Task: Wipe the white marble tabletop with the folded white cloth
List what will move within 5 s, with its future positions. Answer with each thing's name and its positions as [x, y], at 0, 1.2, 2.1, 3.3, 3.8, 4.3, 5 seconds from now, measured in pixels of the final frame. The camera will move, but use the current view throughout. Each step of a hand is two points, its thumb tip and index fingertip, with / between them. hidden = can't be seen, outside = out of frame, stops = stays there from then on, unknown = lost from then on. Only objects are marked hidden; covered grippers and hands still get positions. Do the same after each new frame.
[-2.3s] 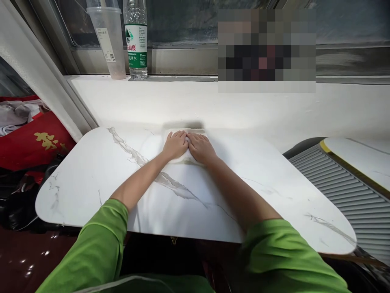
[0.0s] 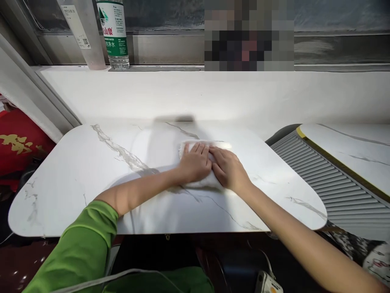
folded white cloth: [207, 165] [182, 199] [173, 137] [155, 153] [154, 141] [129, 198] [130, 140]
left hand: [208, 158]/[207, 147] [181, 191]/[183, 173] [169, 130]/[171, 124] [152, 144]/[156, 138] [150, 134]/[153, 129] [124, 187]/[132, 171] [126, 132]/[131, 128]
right hand: [212, 161]/[204, 149] [186, 193]/[181, 175] [173, 131]/[170, 126] [155, 148]/[154, 142] [152, 137]/[152, 130] [125, 194]/[130, 173] [129, 135]/[130, 130]

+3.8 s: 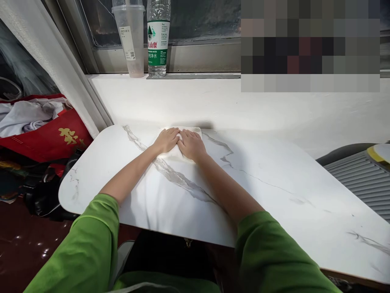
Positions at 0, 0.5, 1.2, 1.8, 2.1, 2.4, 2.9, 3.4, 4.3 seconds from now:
folded white cloth: [180, 144] [154, 195] [157, 141] [127, 169] [93, 186] [101, 161] [131, 140] [148, 187] [177, 142]
left hand: [177, 137]/[180, 132] [152, 185]/[158, 170] [155, 133]/[159, 129] [125, 162]/[130, 152] [89, 180]/[99, 166] [99, 155]/[105, 146] [128, 134]/[132, 128] [143, 179]/[148, 165] [175, 135]/[178, 132]
right hand: [180, 140]/[179, 133] [152, 191]/[157, 172] [156, 136]/[158, 131] [126, 166]/[131, 152] [88, 185]/[97, 166] [99, 159]/[104, 147] [129, 136]/[131, 130] [146, 183]/[146, 168] [179, 138]/[175, 132]

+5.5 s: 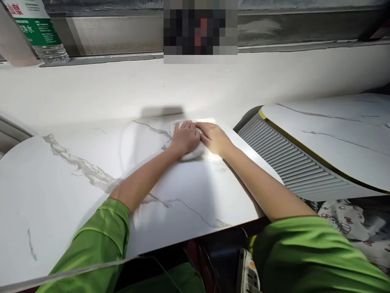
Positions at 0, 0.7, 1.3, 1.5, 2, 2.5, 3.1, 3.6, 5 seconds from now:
folded white cloth: [198, 140] [183, 155] [173, 177] [167, 147] [160, 139] [141, 216] [125, 140] [111, 172] [46, 201]
left hand: [195, 130]/[194, 123] [178, 146]/[178, 135] [169, 167]/[171, 152] [163, 138]/[165, 130] [155, 132]/[157, 125] [137, 208]/[141, 184] [118, 133]/[122, 126] [103, 164]/[109, 152] [32, 197]/[45, 178]
right hand: [197, 134]/[191, 126] [183, 149]/[178, 137] [174, 170]/[167, 156] [168, 141]/[162, 133] [161, 135]/[157, 127] [142, 211]/[137, 185] [124, 135]/[122, 127] [108, 169]/[110, 154] [35, 204]/[42, 180]

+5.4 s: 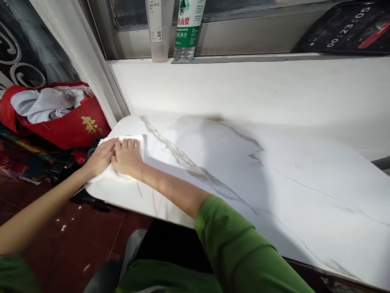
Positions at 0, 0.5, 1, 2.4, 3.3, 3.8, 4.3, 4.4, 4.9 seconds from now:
folded white cloth: [118, 156] [152, 126] [162, 170] [224, 196] [234, 139] [343, 232] [338, 172] [324, 155] [301, 144]
left hand: [114, 150]/[122, 143] [150, 118]/[154, 114] [158, 166]/[161, 152] [226, 190]/[225, 170] [234, 133]/[236, 124] [351, 229]/[339, 195] [342, 165]/[335, 146] [328, 149]/[323, 134] [308, 137]/[304, 127]
right hand: [115, 153]/[119, 144] [152, 121]/[153, 115] [161, 167]/[159, 153] [231, 194]/[219, 173] [242, 132]/[232, 129] [360, 228]/[332, 201] [350, 165]/[330, 151] [335, 149]/[319, 138] [314, 140]/[300, 131]

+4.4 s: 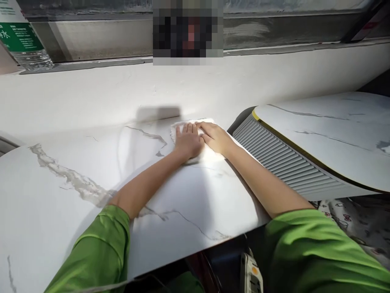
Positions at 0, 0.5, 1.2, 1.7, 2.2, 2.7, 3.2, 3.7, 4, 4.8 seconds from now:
folded white cloth: [199, 141] [186, 136] [184, 202] [160, 139] [156, 167] [147, 209] [124, 145] [119, 158] [110, 206] [91, 154]
left hand: [198, 136]/[194, 125] [186, 131]/[184, 122] [183, 198]/[183, 173] [158, 134]/[158, 125] [152, 164]/[153, 149] [145, 202]/[144, 178] [121, 141]/[123, 131] [116, 154]/[118, 141] [106, 202]/[110, 179] [86, 149]/[94, 140]
right hand: [202, 135]/[193, 129] [190, 131]/[183, 125] [189, 194]/[180, 176] [162, 132]/[157, 129] [157, 162]/[152, 152] [149, 200]/[139, 187] [125, 140]/[121, 137] [119, 155]/[115, 148] [109, 205]/[106, 186] [89, 149]/[89, 143]

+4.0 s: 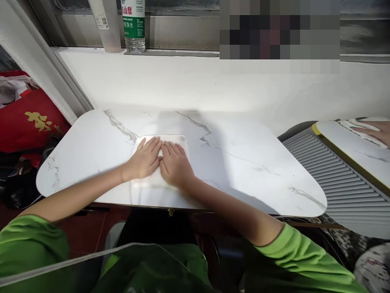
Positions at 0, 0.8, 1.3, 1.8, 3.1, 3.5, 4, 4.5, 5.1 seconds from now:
folded white cloth: [160, 161] [145, 123] [125, 151] [76, 172] [138, 183] [155, 138] [164, 133] [194, 175] [201, 131]
left hand: [160, 157]/[162, 143] [143, 118]/[149, 112] [121, 149]/[127, 137] [72, 166]/[81, 152] [137, 178]/[139, 160] [153, 134]/[155, 126] [163, 128]/[165, 121] [198, 172]/[197, 155] [201, 124]/[202, 118]
right hand: [162, 159]/[159, 147] [146, 118]/[145, 114] [123, 148]/[125, 140] [70, 169]/[75, 154] [139, 179]/[136, 163] [157, 134]/[151, 130] [168, 129]/[162, 125] [200, 172]/[190, 158] [204, 126]/[198, 121]

